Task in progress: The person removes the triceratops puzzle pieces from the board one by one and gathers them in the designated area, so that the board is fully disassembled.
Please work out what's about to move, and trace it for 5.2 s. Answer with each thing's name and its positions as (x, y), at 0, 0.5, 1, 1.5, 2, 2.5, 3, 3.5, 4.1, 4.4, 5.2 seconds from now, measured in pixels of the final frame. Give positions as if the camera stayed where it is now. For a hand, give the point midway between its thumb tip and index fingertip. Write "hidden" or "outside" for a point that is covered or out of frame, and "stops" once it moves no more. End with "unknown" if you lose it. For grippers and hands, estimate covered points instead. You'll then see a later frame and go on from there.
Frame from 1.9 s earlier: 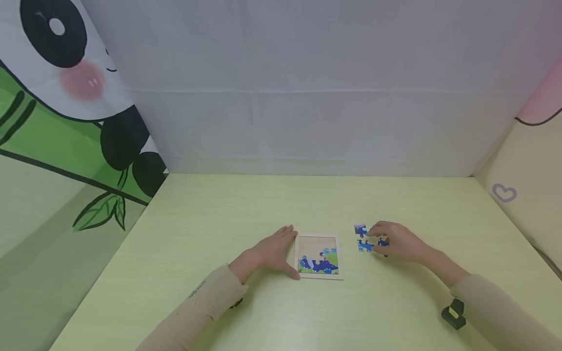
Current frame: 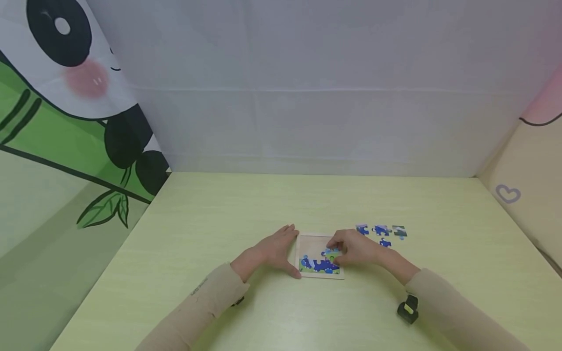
light blue and green puzzle piece: (332, 253) (341, 247) (375, 244) (406, 246) stops
right hand: (322, 255) (333, 248) (366, 245) (396, 247) (398, 249) (398, 249) (380, 245) (335, 250) (303, 259) (299, 263) (297, 263)

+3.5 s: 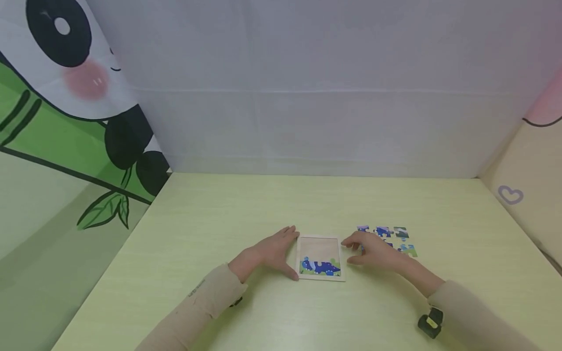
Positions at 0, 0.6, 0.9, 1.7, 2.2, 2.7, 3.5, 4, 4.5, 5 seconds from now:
blue and green corner puzzle piece with dinosaur face: (306, 265) (306, 265) (306, 265) (306, 264) (305, 265) (310, 262) (366, 267) (372, 267) stops
right hand: (336, 252) (303, 261) (300, 264) (298, 264) (299, 261) (303, 255) (358, 260) stops

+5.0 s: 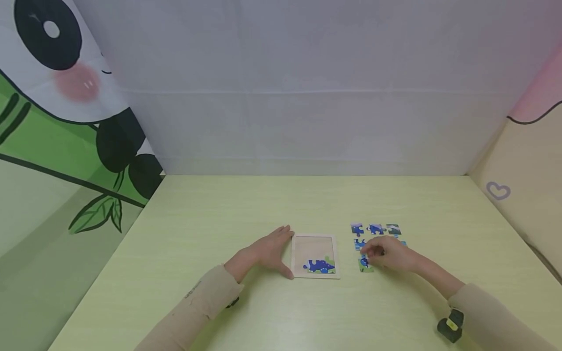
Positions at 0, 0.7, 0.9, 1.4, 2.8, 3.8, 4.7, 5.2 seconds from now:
dark blue edge puzzle piece: (314, 266) (314, 266) (314, 266) (314, 266) (313, 268) (331, 256) (381, 260) (384, 263)
right hand: (355, 256) (324, 254) (314, 257) (305, 265) (304, 265) (325, 254) (373, 257) (376, 260)

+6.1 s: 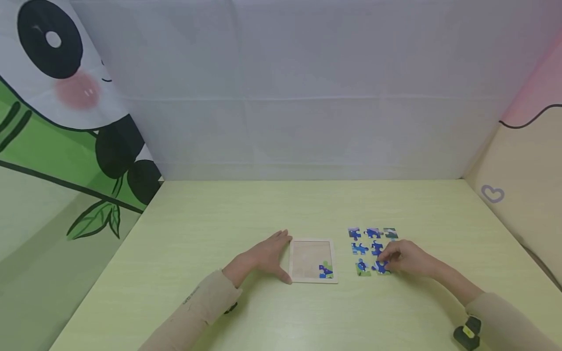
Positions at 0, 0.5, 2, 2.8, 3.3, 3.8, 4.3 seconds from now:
blue and green corner puzzle piece with dinosaur tail: (326, 271) (326, 271) (325, 271) (324, 270) (357, 259) (402, 263) (405, 268)
right hand: (372, 264) (370, 261) (320, 268) (318, 261) (351, 252) (394, 254) (394, 260)

